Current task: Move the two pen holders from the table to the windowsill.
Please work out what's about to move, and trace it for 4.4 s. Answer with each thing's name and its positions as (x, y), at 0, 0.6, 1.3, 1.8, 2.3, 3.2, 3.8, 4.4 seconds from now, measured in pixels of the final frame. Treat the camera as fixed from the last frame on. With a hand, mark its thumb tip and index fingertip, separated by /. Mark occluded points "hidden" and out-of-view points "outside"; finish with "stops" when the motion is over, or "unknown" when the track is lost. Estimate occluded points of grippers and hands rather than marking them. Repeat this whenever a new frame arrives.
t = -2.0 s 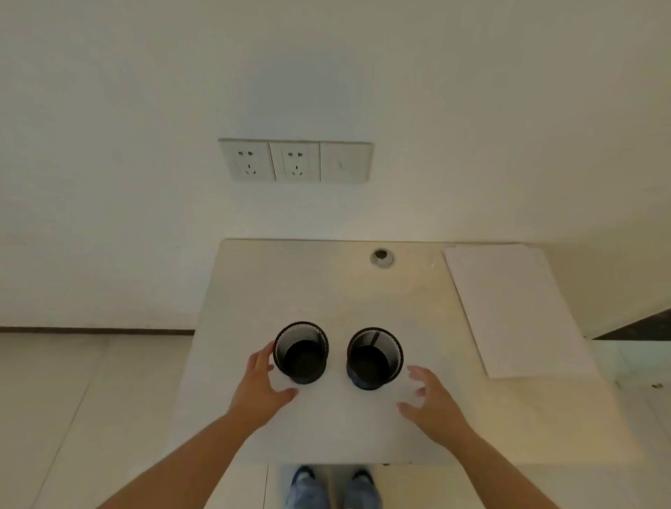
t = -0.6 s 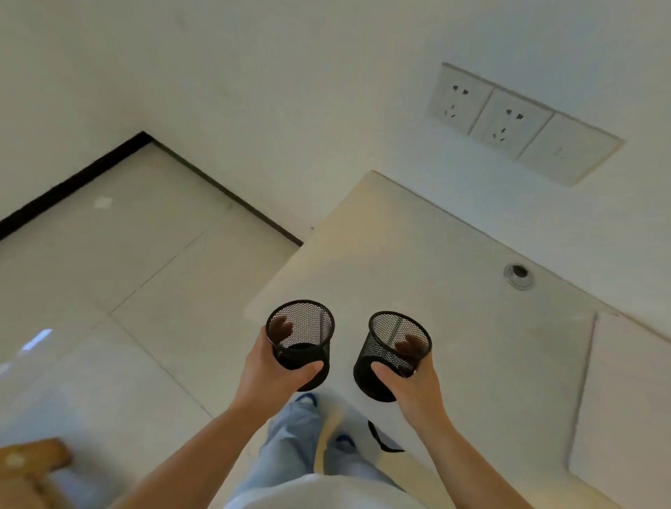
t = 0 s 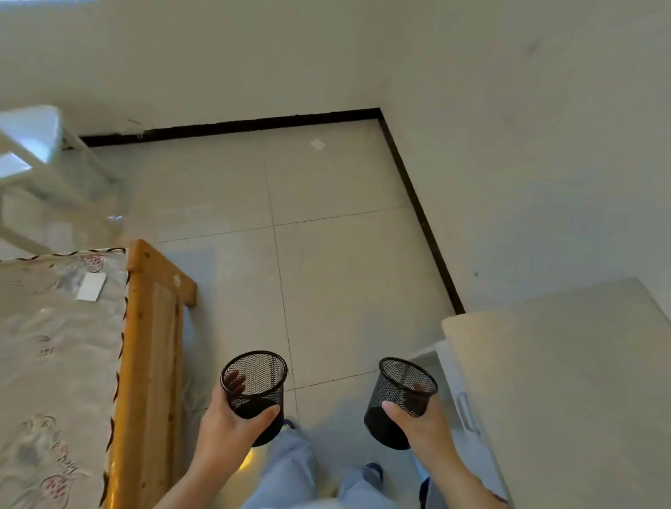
black mesh pen holder: (254, 395) (162, 276) (109, 144) (78, 68) (13, 36) outside outside outside
black mesh pen holder: (401, 401) (304, 267) (216, 122) (167, 69) outside outside outside outside
left hand: (275, 409)/(245, 374) (181, 279)/(152, 263) (126, 144)/(97, 141) (89, 69)/(69, 67) (28, 34)/(5, 38) outside outside outside
right hand: (379, 406)/(403, 383) (284, 268)/(304, 257) (199, 117)/(214, 115) (150, 64)/(165, 62) outside outside outside outside

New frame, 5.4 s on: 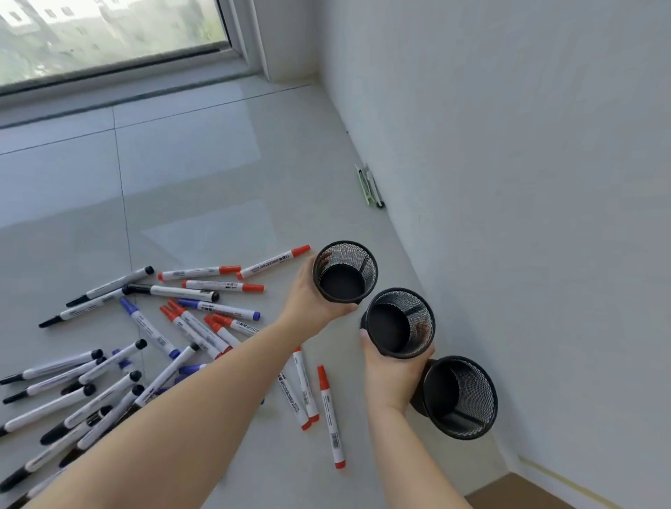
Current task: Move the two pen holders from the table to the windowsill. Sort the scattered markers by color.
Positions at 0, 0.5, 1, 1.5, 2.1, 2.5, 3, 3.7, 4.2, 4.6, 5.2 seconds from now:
bunch of black markers: hidden hidden (107, 431) (107, 431) (91, 425) (10, 467) outside outside outside stops
bunch of black markers: hidden hidden (161, 435) (161, 435) (151, 436) (128, 445) outside outside outside stops
bunch of black markers: hidden hidden hidden (30, 377) (30, 377) (30, 377) (30, 377) (30, 377) (30, 377) (30, 377) (57, 348)
bunch of black markers: hidden hidden hidden hidden hidden hidden (111, 397) (111, 397) (111, 397) (111, 397) (82, 394)
left hand: (357, 305)/(330, 256) (310, 334)/(288, 300) outside/(78, 501) (30, 486)/(7, 457) (60, 450)/(52, 441) (2, 505)/outside outside outside outside (55, 391)/(22, 344) (72, 383)/(41, 332)
right hand: (362, 327)/(417, 324) (353, 367)/(385, 351) (177, 462)/(168, 456) (106, 476)/(109, 443) (130, 454)/(137, 428) (121, 442)/(109, 437) outside outside (48, 474)/(49, 440) (149, 392)/(140, 363) (110, 385)/(94, 381)

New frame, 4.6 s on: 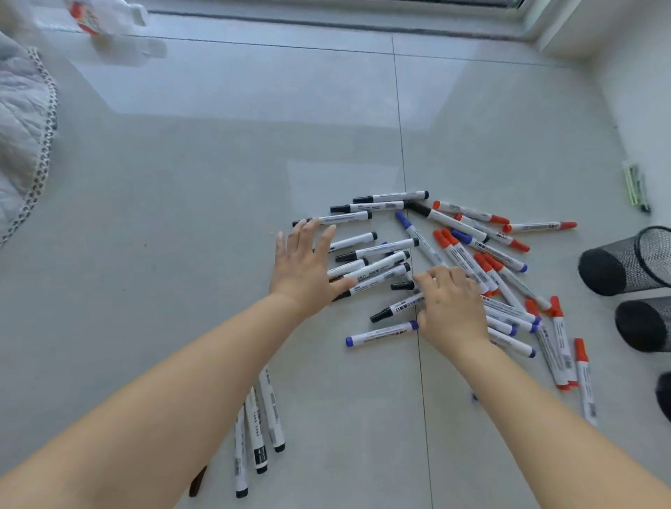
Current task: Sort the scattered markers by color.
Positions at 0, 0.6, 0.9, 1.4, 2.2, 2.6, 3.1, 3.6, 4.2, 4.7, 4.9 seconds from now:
bunch of black markers: (346, 244) (347, 235) (341, 233) (338, 229) (248, 278) (147, 376) (152, 391) (141, 442) stops
bunch of black markers: (404, 297) (379, 283) (358, 273) (387, 274) (331, 310) (297, 375) (276, 379) (280, 394) stops
black-capped marker: hidden (366, 230) (366, 230) (366, 230) (366, 230) (366, 230) (366, 230) (366, 230) (274, 140) (273, 144) (260, 141)
pair of black markers: (380, 203) (380, 203) (380, 203) (380, 203) (380, 203) (380, 203) (380, 203) (380, 203) (329, 91) (319, 39) (313, 41)
left hand: (354, 272)/(330, 221) (351, 271)/(326, 218) (335, 256)/(322, 221) (339, 251)/(317, 224) (231, 300)/(222, 297) (153, 397)/(141, 402) (185, 392)/(160, 386) (193, 300)/(173, 285) (262, 116)/(251, 123) (261, 125)/(256, 125) (259, 129)/(242, 114)
right hand: (428, 303)/(417, 275) (402, 284)/(389, 276) (382, 278)/(370, 264) (394, 279)/(405, 270) (321, 333)/(332, 344) (291, 392)/(309, 399) (269, 390)/(309, 355) (291, 325)/(307, 291) (321, 99)/(320, 74) (309, 44)/(318, 21) (309, 40)/(320, 28)

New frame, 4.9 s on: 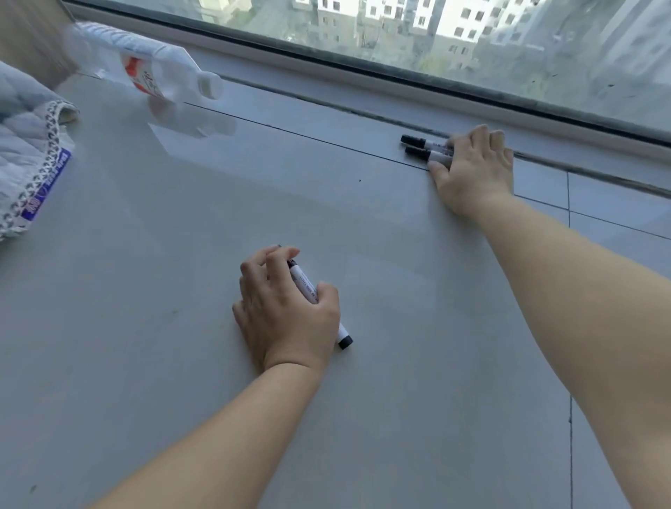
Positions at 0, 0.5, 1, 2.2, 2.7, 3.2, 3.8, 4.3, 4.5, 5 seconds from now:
black-capped marker: (312, 296) (299, 320) outside outside outside outside outside outside outside outside
pair of black markers: (435, 152) (478, 313) outside outside outside outside outside outside outside outside
left hand: (315, 284)/(297, 256) (308, 299)/(259, 296) outside outside outside outside outside outside outside outside
right hand: (433, 157)/(453, 141) (490, 331)/(504, 339) outside outside outside outside outside outside outside outside

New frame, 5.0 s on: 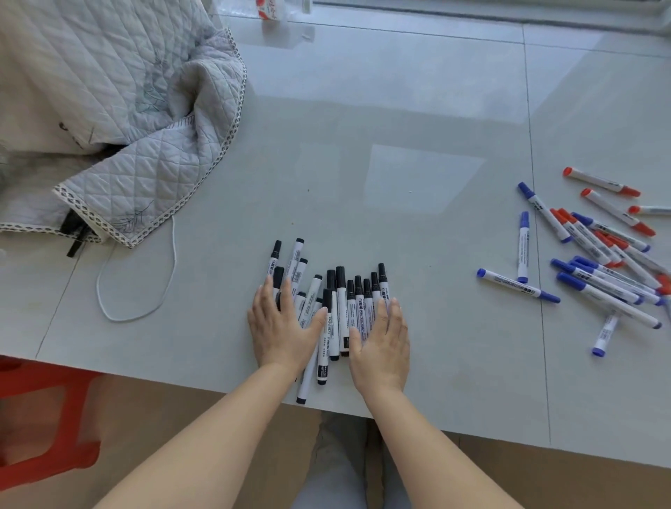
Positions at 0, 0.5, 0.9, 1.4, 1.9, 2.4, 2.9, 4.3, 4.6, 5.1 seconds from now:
bunch of black markers: (298, 289) (285, 307) stops
black-capped marker: (273, 262) (259, 275) stops
black-capped marker: (277, 281) (269, 311) stops
blue-capped marker: (518, 285) (518, 285) (518, 285) (522, 280) (512, 273) (501, 257) (511, 232) (485, 337) stops
blue-capped marker: (523, 248) (523, 248) (523, 248) (532, 223) (522, 229) (522, 229) (539, 243) (540, 309) stops
bunch of blue markers: (608, 287) (608, 287) (608, 287) (595, 274) (582, 261) (608, 269) (588, 321) (576, 344) stops
blue-capped marker: (605, 334) (605, 334) (605, 334) (605, 334) (605, 334) (605, 334) (558, 332) (483, 361) stops
blue-capped marker: (613, 223) (613, 223) (613, 223) (613, 223) (613, 223) (613, 223) (613, 223) (613, 223) (613, 223) (606, 200)
left hand: (322, 307)/(283, 274) (417, 301)/(414, 270) (525, 296)/(526, 277) (548, 284)/(533, 225) (536, 273)/(509, 241) (512, 256)/(493, 255) (524, 238)/(519, 229) (526, 279)/(512, 266) (554, 215)/(565, 200) (550, 210)/(550, 203)
right hand: (355, 323)/(385, 294) (468, 331)/(488, 309) (615, 327)/(621, 314) (593, 290)/(603, 259) (587, 277)/(594, 262) (609, 280)/(613, 273) (589, 321)/(576, 311) (558, 308)/(575, 290) (638, 234)/(631, 224) (616, 210)/(622, 202)

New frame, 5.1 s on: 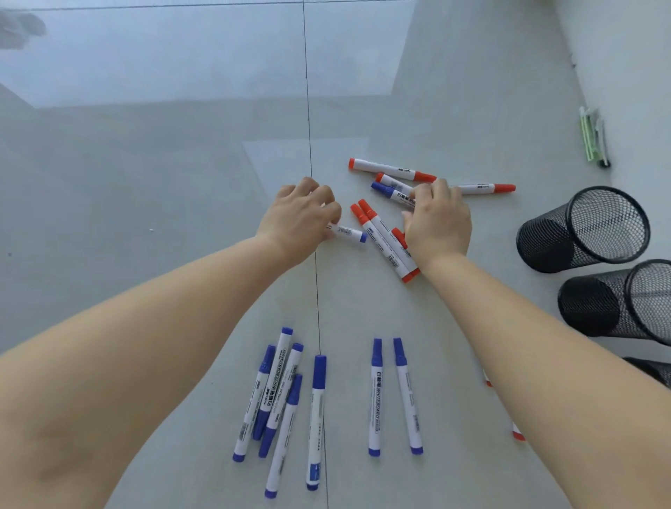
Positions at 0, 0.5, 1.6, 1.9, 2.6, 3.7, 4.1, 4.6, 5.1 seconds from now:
blue-capped marker: (254, 403) (254, 403) (211, 405) (202, 401) hidden hidden (193, 415) (193, 415) hidden
bunch of blue markers: (375, 402) (375, 402) (259, 425) (251, 421) (262, 431) (262, 431) (262, 431) (262, 431) hidden
blue-capped marker: (341, 231) (247, 292) (187, 406) (177, 405) (178, 420) (178, 420) (178, 420) (178, 420) hidden
blue-capped marker: (398, 196) (419, 303) (283, 400) (282, 391) (283, 419) (283, 419) (283, 419) (283, 419) hidden
bunch of red markers: (386, 240) (386, 240) (386, 240) (386, 240) (386, 240) (391, 261) (385, 367) (374, 386) (371, 395)
bunch of red markers: (497, 338) (497, 338) (497, 338) (497, 338) (497, 338) (500, 301) (420, 343) (412, 373) (425, 412)
left hand: (331, 221)/(335, 211) (249, 298)/(246, 297) (202, 420)/(194, 390) (201, 418)/(188, 380) (319, 311)/(304, 286) (401, 253)/(374, 220) (397, 366)/(374, 322) (387, 378)/(356, 338) (403, 207)/(391, 182)
right hand: (410, 207)/(419, 195) (428, 320)/(435, 316) (286, 416)/(303, 375) (261, 425)/(294, 384) (477, 386)/(504, 368) (489, 327)/(514, 299) (416, 366)/(433, 328) (405, 385)/(420, 343) (478, 208)/(473, 191)

